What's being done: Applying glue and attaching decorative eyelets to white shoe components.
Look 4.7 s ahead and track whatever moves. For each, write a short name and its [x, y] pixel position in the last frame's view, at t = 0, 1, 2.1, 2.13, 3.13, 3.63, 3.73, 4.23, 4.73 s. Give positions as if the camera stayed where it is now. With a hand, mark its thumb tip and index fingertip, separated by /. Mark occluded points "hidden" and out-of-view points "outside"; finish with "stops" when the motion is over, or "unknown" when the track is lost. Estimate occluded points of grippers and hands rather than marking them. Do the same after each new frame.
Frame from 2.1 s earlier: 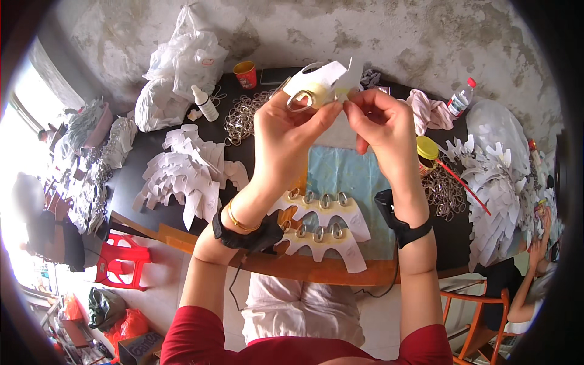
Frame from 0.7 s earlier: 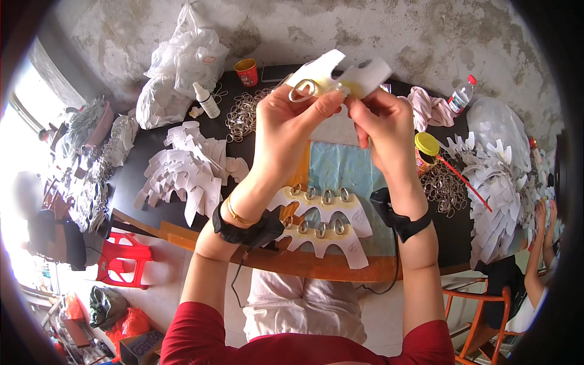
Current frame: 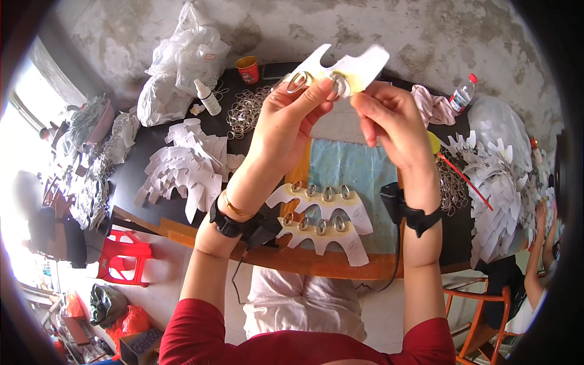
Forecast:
white shoe piece with metal eyelets: [336, 73] [321, 77] [334, 79] [330, 79] [339, 81] [344, 85] [343, 85] [335, 82] [347, 83]
left hand: [318, 84]/[326, 78] [336, 94]/[334, 87] [348, 102]/[342, 83] [344, 103]/[338, 85] [343, 99]/[340, 92] [345, 109]/[345, 105] [344, 110]/[344, 104] [333, 97]/[338, 91] [341, 106]/[341, 97]
right hand: [360, 96]/[352, 97] [356, 105]/[359, 100] [368, 98]/[380, 82] [360, 102]/[369, 93] [370, 95]/[379, 88] [363, 103]/[370, 98] [363, 103]/[371, 98] [351, 106]/[352, 96] [355, 106]/[362, 102]

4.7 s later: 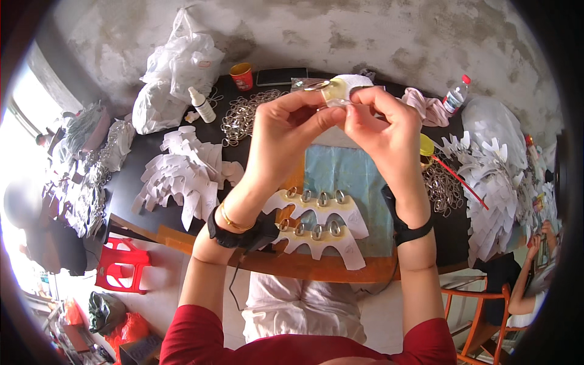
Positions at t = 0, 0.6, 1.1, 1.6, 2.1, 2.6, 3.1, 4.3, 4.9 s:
white shoe piece with metal eyelets: [341, 89] [350, 102] [354, 111] [342, 90] [342, 94] [349, 86] [401, 153] [404, 275] [400, 276]
left hand: [336, 112]/[336, 103] [339, 117]/[341, 100] [339, 114]/[344, 97] [328, 105]/[331, 91] [330, 104]/[330, 87] [346, 125]/[347, 85] [390, 162]/[395, 153] [391, 291]/[397, 287] [387, 292]/[387, 292]
right hand: [349, 112]/[356, 108] [356, 109]/[353, 106] [360, 98]/[342, 113] [354, 108]/[349, 112] [376, 92]/[345, 104] [372, 85]/[362, 84] [416, 142]/[405, 139] [406, 288]/[408, 281] [403, 284]/[400, 289]

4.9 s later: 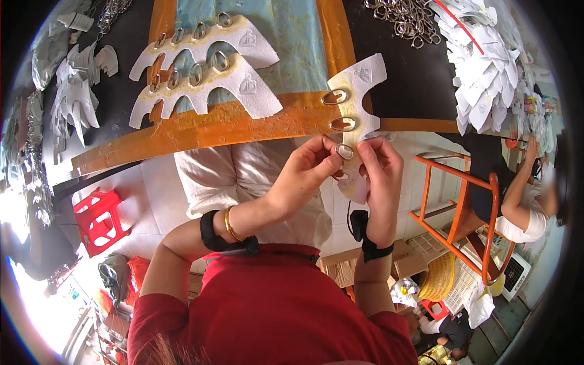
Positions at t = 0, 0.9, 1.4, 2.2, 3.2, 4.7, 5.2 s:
white shoe piece with metal eyelets: [356, 130] [343, 124] [340, 119] [343, 125] [335, 120] [332, 119] [330, 121]
left hand: [338, 156]/[339, 156] [326, 151]/[333, 154] [322, 142]/[333, 145] [317, 139]/[330, 146] [317, 139]/[332, 144] [318, 154]/[320, 146] [320, 155]/[323, 148]
right hand: [362, 143]/[360, 150] [355, 138]/[352, 145] [343, 147]/[348, 142] [345, 150]/[349, 148] [339, 145]/[344, 142] [331, 149]/[346, 151] [337, 145]/[370, 92]

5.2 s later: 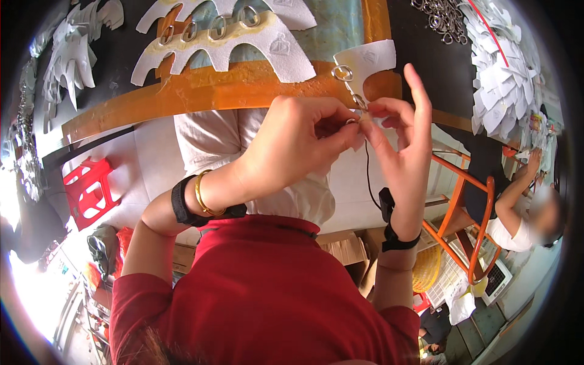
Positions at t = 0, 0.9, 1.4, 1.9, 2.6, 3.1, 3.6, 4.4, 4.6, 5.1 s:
white shoe piece with metal eyelets: [361, 97] [382, 117] [375, 122] [372, 61] [349, 37] [360, 49] [332, 69] [351, 88] stops
red-handled glue brush: [486, 26] [486, 26] [486, 26] [486, 26] [486, 26] [486, 26] [486, 26] [486, 26] [481, 6] outside
left hand: [348, 130]/[349, 124] [346, 146]/[348, 138] [356, 143]/[351, 135] [370, 75]/[368, 72] [351, 64]/[341, 56] [360, 58]/[351, 51] [330, 51]/[324, 52] [359, 103]/[355, 99] [358, 106]/[356, 100] [357, 100]/[355, 94]
right hand: [365, 123]/[405, 76] [367, 133]/[393, 64] [368, 134]/[406, 54] [438, 112]/[464, 98] [377, 70]/[391, 70] [399, 65]/[406, 52] outside [463, 34]/[460, 23] [464, 12]/[456, 5] outside

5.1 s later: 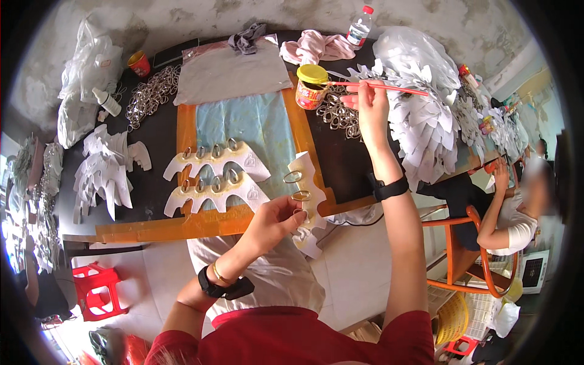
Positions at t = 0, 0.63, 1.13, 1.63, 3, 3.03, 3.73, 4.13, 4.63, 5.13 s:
white shoe piece with metal eyelets: [308, 203] [309, 203] [334, 192] [296, 167] [294, 168] [294, 168] [294, 168] [297, 176] stops
red-handled glue brush: [374, 86] [380, 84] [375, 81] [377, 85] [388, 99] [393, 99] [373, 172] [349, 189] [337, 195] [337, 199]
left hand: [304, 214]/[305, 211] [305, 216]/[304, 211] [327, 197]/[326, 189] [295, 163]/[281, 151] [325, 98]/[290, 65] [324, 99]/[291, 65] [284, 215]/[289, 191] [308, 216]/[309, 196] [304, 221]/[304, 201] [305, 221]/[302, 200]
right hand: [364, 82]/[360, 84] [371, 78]/[367, 82] [370, 75]/[366, 81] [369, 79]/[361, 81] [396, 99]/[387, 98] [401, 99]/[392, 96] [391, 180]/[389, 169] [361, 195]/[358, 188] [354, 200]/[352, 195] [351, 203]/[347, 199]

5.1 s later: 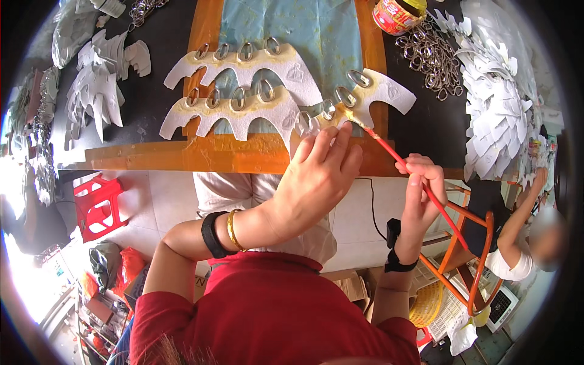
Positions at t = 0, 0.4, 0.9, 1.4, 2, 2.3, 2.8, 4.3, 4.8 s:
red-handled glue brush: [411, 171] [416, 168] [416, 173] [415, 171] [428, 138] [429, 150] [429, 154] [476, 132] [436, 129]
right hand: [413, 172]/[411, 166] [420, 169]/[418, 162] [414, 170]/[412, 164] [417, 169]/[414, 163] [451, 154]/[443, 147] [440, 159]/[438, 150] [429, 150]/[426, 148] [482, 155]/[483, 136] [440, 133]/[436, 121]

